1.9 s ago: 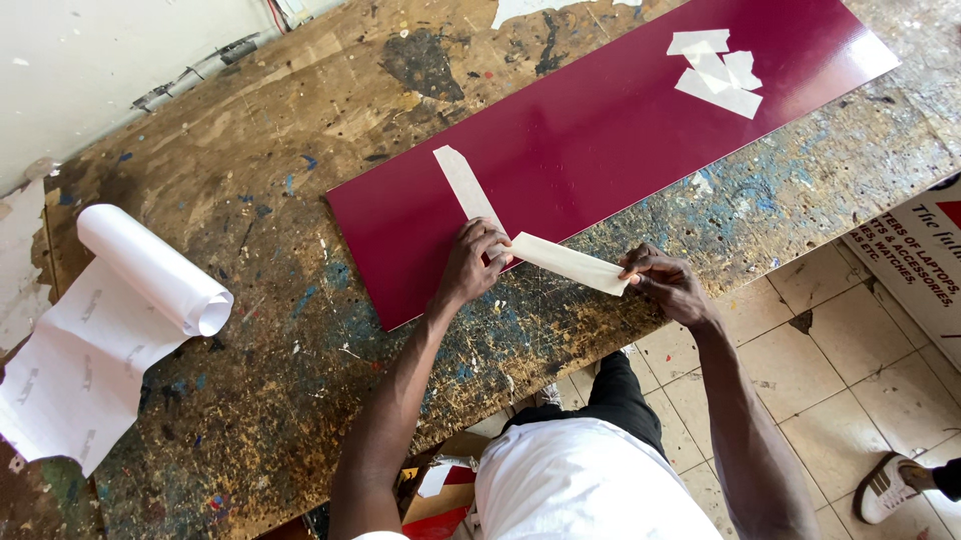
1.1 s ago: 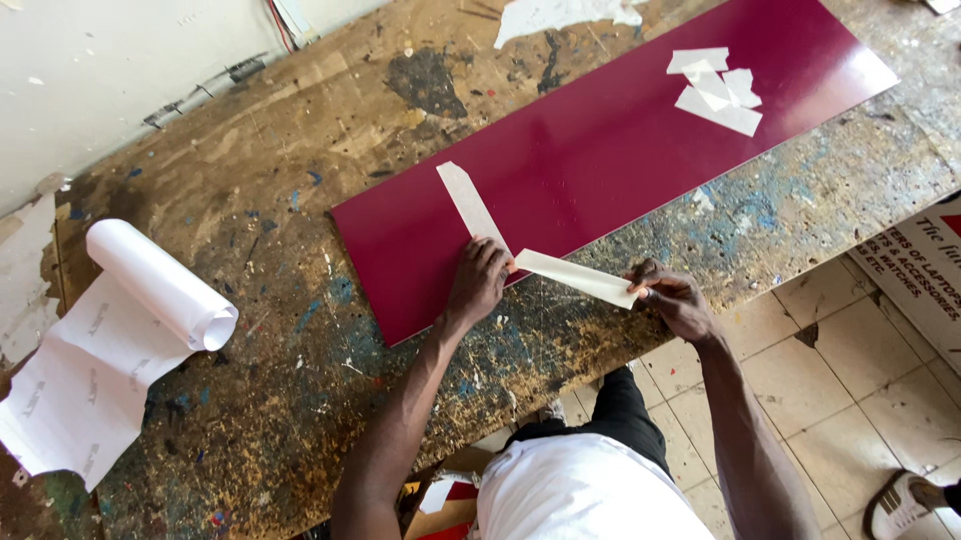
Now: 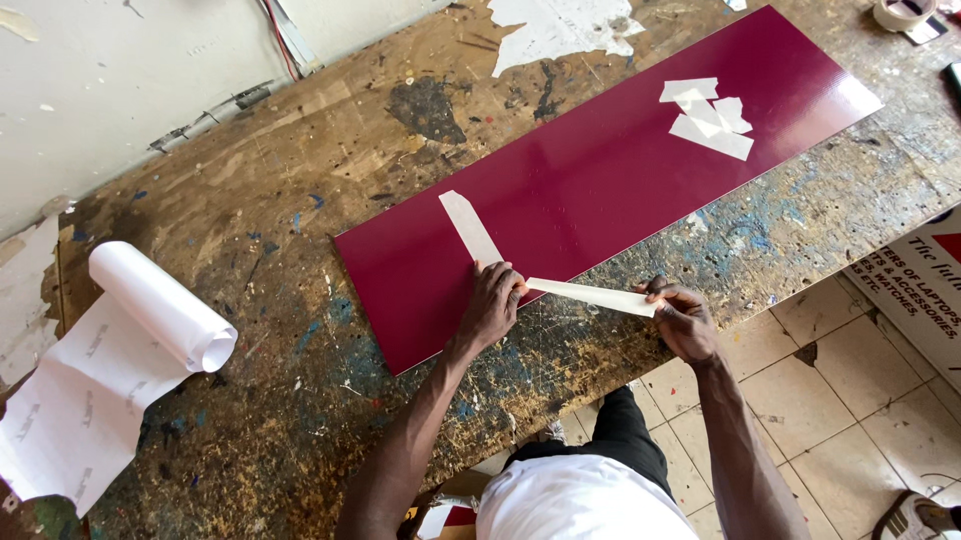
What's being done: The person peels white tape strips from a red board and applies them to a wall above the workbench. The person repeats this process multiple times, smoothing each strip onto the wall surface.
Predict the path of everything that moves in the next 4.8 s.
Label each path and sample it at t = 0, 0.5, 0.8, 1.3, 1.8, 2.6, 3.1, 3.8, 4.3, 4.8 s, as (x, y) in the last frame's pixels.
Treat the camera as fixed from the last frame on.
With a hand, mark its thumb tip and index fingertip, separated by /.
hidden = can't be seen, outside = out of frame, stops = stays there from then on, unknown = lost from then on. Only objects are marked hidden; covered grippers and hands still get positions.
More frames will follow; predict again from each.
white masking tape strip: (592, 295) (594, 297) (597, 299) (599, 301) (604, 303) (597, 299) (592, 288) (596, 279) (595, 281) (607, 276)
left hand: (526, 288)/(520, 290) (527, 293)/(520, 295) (531, 298)/(525, 297) (531, 300)/(527, 300) (533, 305)/(528, 305) (529, 309)/(523, 304) (529, 298)/(520, 301) (533, 308)/(528, 293) (530, 305)/(524, 282) (534, 292)/(534, 281)
right hand: (653, 300)/(649, 301) (657, 301)/(652, 300) (662, 301)/(657, 304) (666, 301)/(662, 305) (670, 301)/(664, 303) (661, 294)/(659, 290) (648, 276)/(647, 262) (664, 265)/(661, 260) (664, 263)/(661, 261) (675, 262)/(673, 258)

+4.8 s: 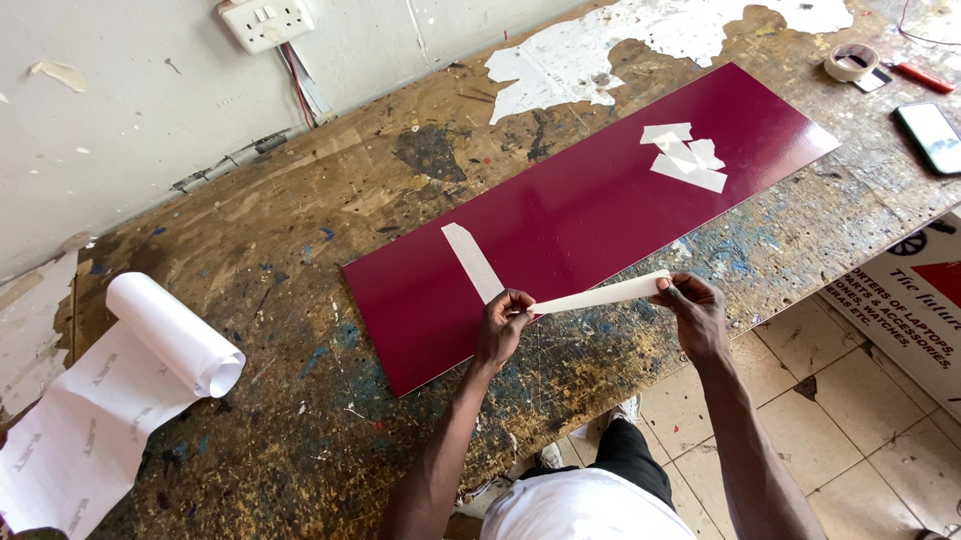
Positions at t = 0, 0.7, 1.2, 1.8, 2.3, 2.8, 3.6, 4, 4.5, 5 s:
white masking tape strip: (599, 295) (607, 280) (599, 251) (627, 219) (674, 157) (645, 101) (561, 67) (541, 41) outside outside
left hand: (532, 313)/(531, 303) (542, 279)/(538, 274) (532, 250)/(530, 248) (563, 219)/(558, 214) (610, 163)/(605, 162) (581, 123)/(578, 123) (506, 87)/(504, 86) (490, 55)/(488, 56) (469, 1)/(467, 3) outside
right hand: (661, 280)/(660, 278) (671, 274)/(669, 273) (666, 241)/(665, 240) (692, 204)/(689, 201) (737, 138)/(737, 141) (702, 70)/(702, 70) (609, 38)/(610, 38) (587, 13)/(590, 17) outside outside

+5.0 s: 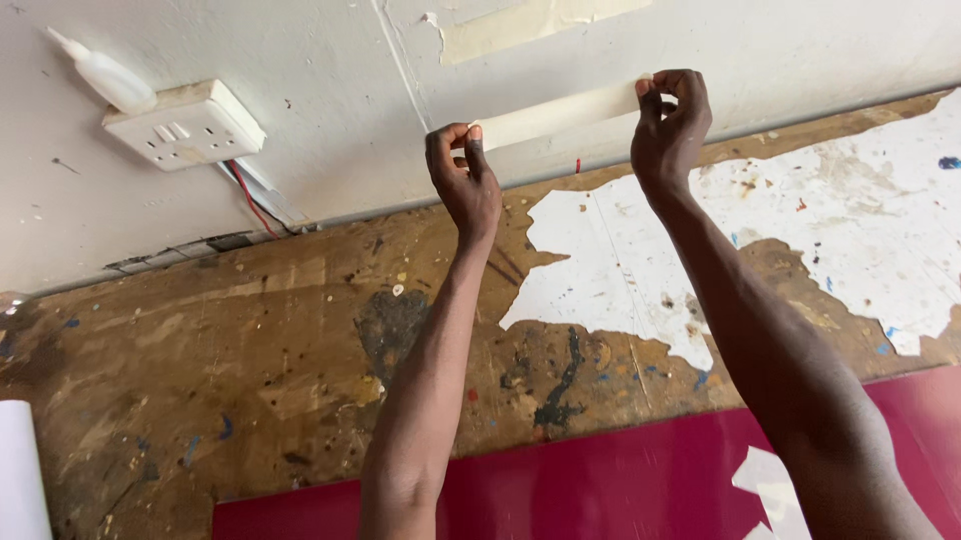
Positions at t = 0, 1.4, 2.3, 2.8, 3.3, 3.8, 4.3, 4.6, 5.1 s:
white masking tape strip: (559, 114) (544, 61) (539, 63) (557, 56) (543, 63) (553, 53) stops
left hand: (471, 130)/(472, 132) (470, 77)/(467, 80) (525, 109)/(546, 73) (492, 142)/(497, 91) (496, 145)/(501, 88) (494, 145)/(502, 89) (497, 150)/(503, 92) (581, 124)/(615, 64) (568, 118)/(591, 62)
right hand: (646, 80)/(649, 92) (632, 28)/(638, 39) (561, 121)/(547, 62) (654, 108)/(643, 43) (579, 117)/(542, 65) (609, 148)/(605, 74) (631, 141)/(612, 74) (623, 154)/(613, 70) (623, 155)/(616, 72)

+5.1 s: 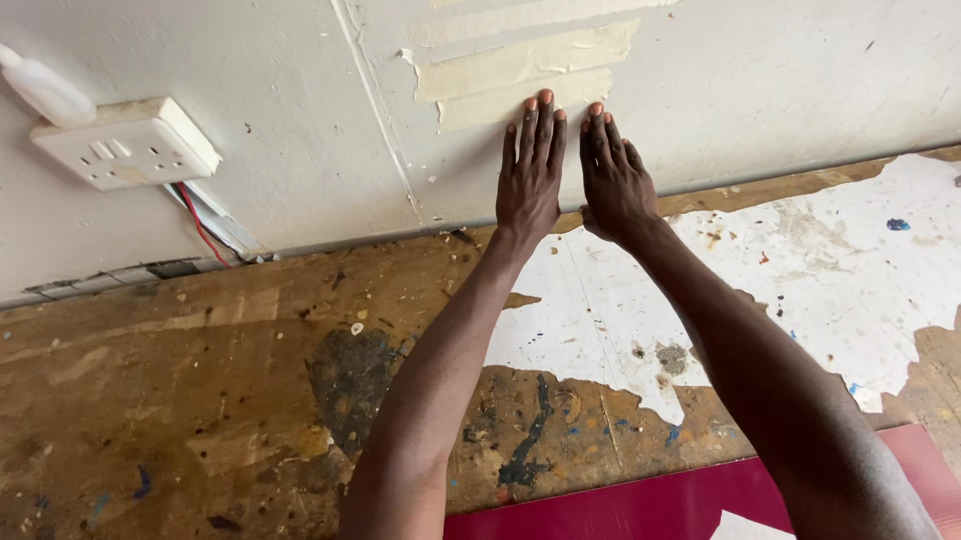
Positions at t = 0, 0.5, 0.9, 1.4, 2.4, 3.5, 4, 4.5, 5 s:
left hand: (539, 162)/(562, 110) (539, 177)/(562, 130) (482, 177)/(512, 118) (438, 181)/(454, 126) outside outside outside outside outside
right hand: (593, 203)/(586, 122) (585, 208)/(587, 125) (547, 192)/(535, 117) (572, 167)/(598, 83) outside outside outside outside outside

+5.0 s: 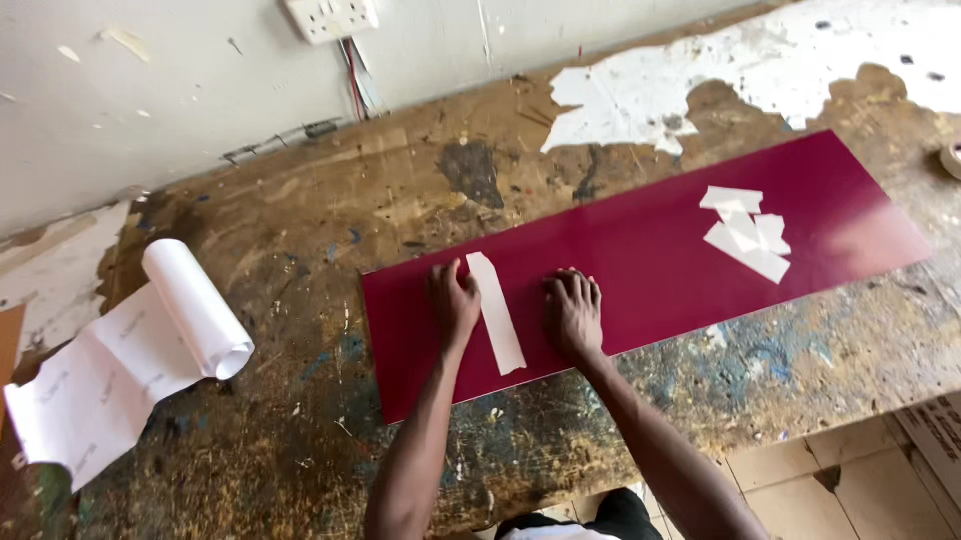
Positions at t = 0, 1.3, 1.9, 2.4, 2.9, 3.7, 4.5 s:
left hand: (466, 276)/(460, 263) (463, 265)/(461, 262) (465, 265)/(462, 260) (466, 262)/(464, 262) (459, 257)/(459, 255) (454, 268)/(459, 261) (455, 267)/(458, 264)
right hand: (548, 296)/(544, 283) (543, 297)/(541, 285) (542, 296)/(540, 283) (490, 266)/(483, 254) (473, 261)/(477, 259) (481, 265)/(481, 264) (490, 274)/(488, 272)

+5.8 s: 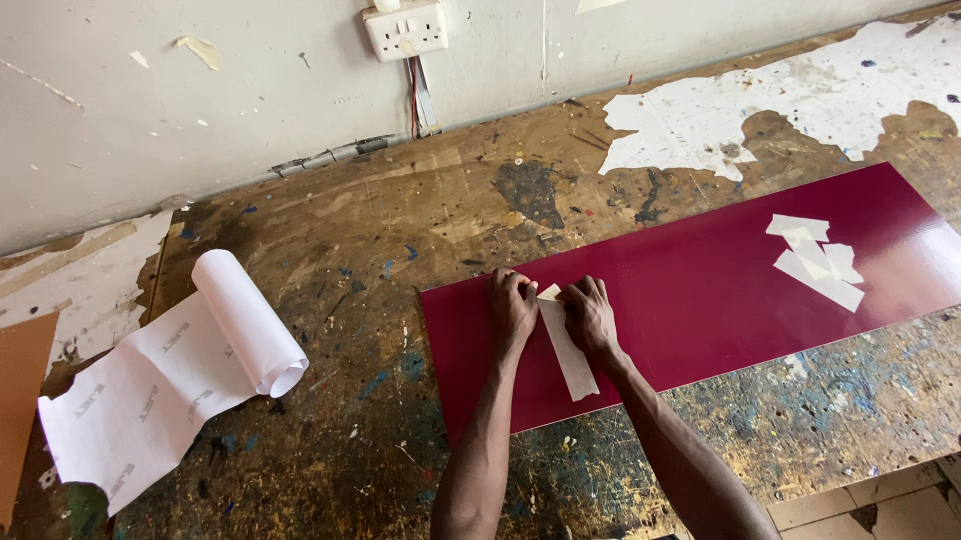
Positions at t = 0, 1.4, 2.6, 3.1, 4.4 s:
left hand: (534, 285)/(527, 287) (554, 266)/(530, 263) (530, 285)/(533, 280) stops

